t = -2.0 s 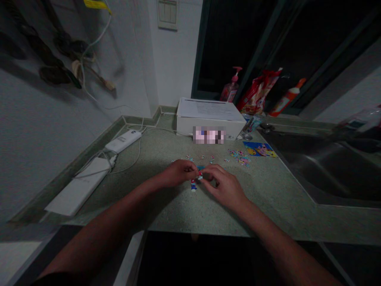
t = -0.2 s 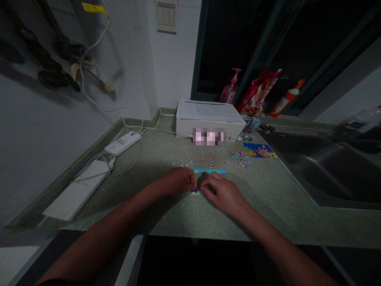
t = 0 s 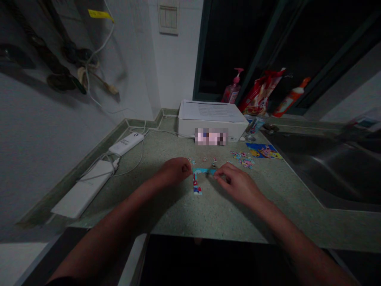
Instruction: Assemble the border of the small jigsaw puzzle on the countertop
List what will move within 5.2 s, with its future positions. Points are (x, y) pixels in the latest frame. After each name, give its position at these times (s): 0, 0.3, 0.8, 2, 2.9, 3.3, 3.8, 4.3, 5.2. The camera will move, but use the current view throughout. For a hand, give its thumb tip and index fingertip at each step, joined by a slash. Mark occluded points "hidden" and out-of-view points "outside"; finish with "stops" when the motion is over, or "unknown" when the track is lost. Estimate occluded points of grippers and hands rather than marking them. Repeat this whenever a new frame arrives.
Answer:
light blue puzzle piece: hidden hidden hidden (200, 178) (212, 165) (202, 159) (195, 159) (205, 179) (202, 191)
left hand: (188, 172)/(189, 173) (172, 161)/(172, 160) (173, 166)/(173, 165) (198, 176)/(196, 175) (178, 167)/(179, 165) (181, 166)/(182, 163) (188, 173)/(189, 175) (196, 186)/(196, 186) (196, 188)/(195, 190)
right hand: (217, 176)/(214, 178) (219, 161)/(216, 163) (217, 165)/(213, 167) (202, 182)/(197, 177) (213, 167)/(211, 164) (203, 161)/(201, 157) (197, 163)/(194, 162) (208, 180)/(207, 177) (206, 192)/(204, 194)

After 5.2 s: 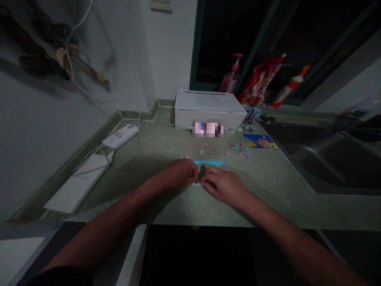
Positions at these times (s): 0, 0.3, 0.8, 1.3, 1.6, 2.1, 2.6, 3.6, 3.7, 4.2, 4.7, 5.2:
small multicolored puzzle piece: hidden hidden hidden hidden (178, 162) (197, 170) (195, 166) (200, 151) (201, 149) (217, 147) (219, 148) (216, 150)
left hand: (194, 179)/(193, 181) (194, 179)/(193, 181) (177, 157)/(179, 156) (175, 164)/(176, 164) (174, 164)/(175, 164) (196, 169)/(193, 166) (190, 167)/(189, 166) (185, 164)/(188, 165) (181, 159)/(182, 160) (177, 158)/(179, 158) (178, 155)/(181, 153) (178, 155)/(181, 155)
right hand: (205, 183)/(202, 185) (204, 184)/(203, 187) (213, 154)/(211, 156) (216, 154)/(213, 155) (214, 157)/(211, 158) (198, 174)/(193, 168) (198, 172)/(195, 167) (201, 152)/(199, 151) (203, 151)/(202, 149) (219, 148)/(218, 148) (221, 149)/(220, 151) (218, 151)/(216, 150)

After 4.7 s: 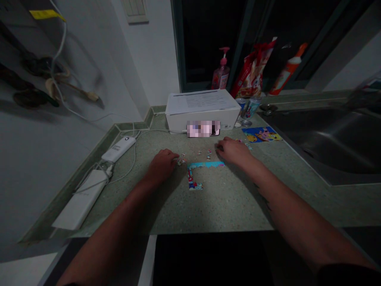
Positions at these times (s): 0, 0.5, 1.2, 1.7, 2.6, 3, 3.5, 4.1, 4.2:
dark and white puzzle piece: (209, 157) (209, 157) (209, 157) (209, 158) (205, 184) stops
left hand: (175, 160)/(179, 158) (175, 161)/(179, 160) (187, 170)/(189, 168) (196, 188)/(197, 190) (196, 189)/(198, 190) (196, 189)/(198, 191) (196, 188)/(199, 191) (196, 184)/(196, 188) (190, 172)/(192, 174)
right hand: (219, 149)/(218, 150) (216, 151)/(214, 150) (211, 158)/(210, 156) (211, 159)/(210, 158) (209, 187)/(207, 184) (208, 187)/(207, 184) (208, 185)/(206, 188) (219, 146)/(217, 148) (220, 144)/(218, 145)

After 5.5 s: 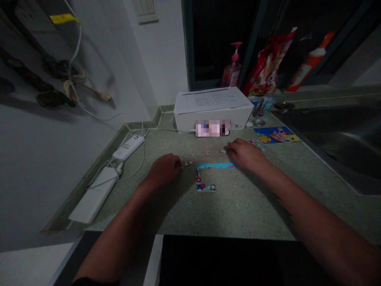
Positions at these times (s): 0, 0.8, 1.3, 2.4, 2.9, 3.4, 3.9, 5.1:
pale green puzzle piece: hidden hidden (184, 163) (185, 163) (199, 168) (200, 173) (202, 176) (219, 188)
left hand: (179, 168)/(180, 168) (183, 166)/(187, 166) (180, 162)/(182, 163) (184, 167)/(184, 167) (195, 168)/(197, 165) (198, 170)/(199, 167) (201, 171)/(200, 168) (206, 190)/(209, 191)
right hand: (231, 150)/(226, 151) (232, 150)/(226, 150) (233, 150)/(227, 150) (230, 150)/(226, 150) (204, 170)/(198, 166) (205, 173)/(201, 172) (205, 177)/(200, 173) (221, 190)/(217, 190)

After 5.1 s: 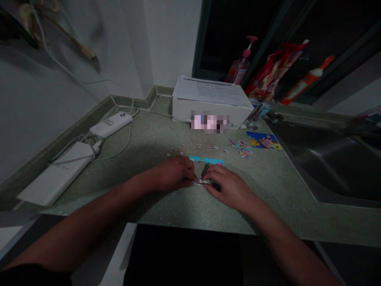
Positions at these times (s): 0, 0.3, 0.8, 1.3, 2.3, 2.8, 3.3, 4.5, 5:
left hand: (192, 183)/(195, 184) (193, 183)/(197, 184) (174, 151)/(174, 153) (167, 156)/(168, 156) (176, 154)/(179, 154) (176, 153)/(178, 154) (177, 154)/(181, 155) (171, 150)/(175, 150) (171, 151)/(172, 153)
right hand: (207, 184)/(204, 184) (208, 182)/(205, 185) (219, 162)/(214, 163) (218, 157)/(214, 158) (234, 148)/(229, 149) (238, 152)/(228, 149) (229, 152)/(224, 152) stops

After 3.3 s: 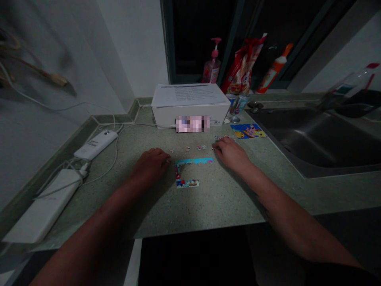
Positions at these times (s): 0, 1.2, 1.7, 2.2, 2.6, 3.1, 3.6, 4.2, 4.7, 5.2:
white and pink puzzle piece: hidden (163, 155) (161, 157) (178, 163) (184, 168) (205, 148) (210, 149) (203, 147) stops
left hand: (167, 161)/(171, 161) (160, 158)/(165, 157) (161, 159)/(162, 161) (175, 160)/(176, 161) (182, 166)/(179, 169) (164, 150)/(164, 150) (160, 161)/(163, 161) (170, 161)/(172, 163) (168, 159)/(169, 162) (169, 159)/(169, 162)
right hand: (217, 149)/(213, 149) (217, 149)/(211, 148) (216, 150)/(211, 148) (189, 167)/(182, 161) (185, 170)/(183, 166) (208, 149)/(207, 147) (211, 150)/(210, 149) (207, 150)/(205, 148) (212, 148)/(205, 147) (207, 154)/(204, 156)

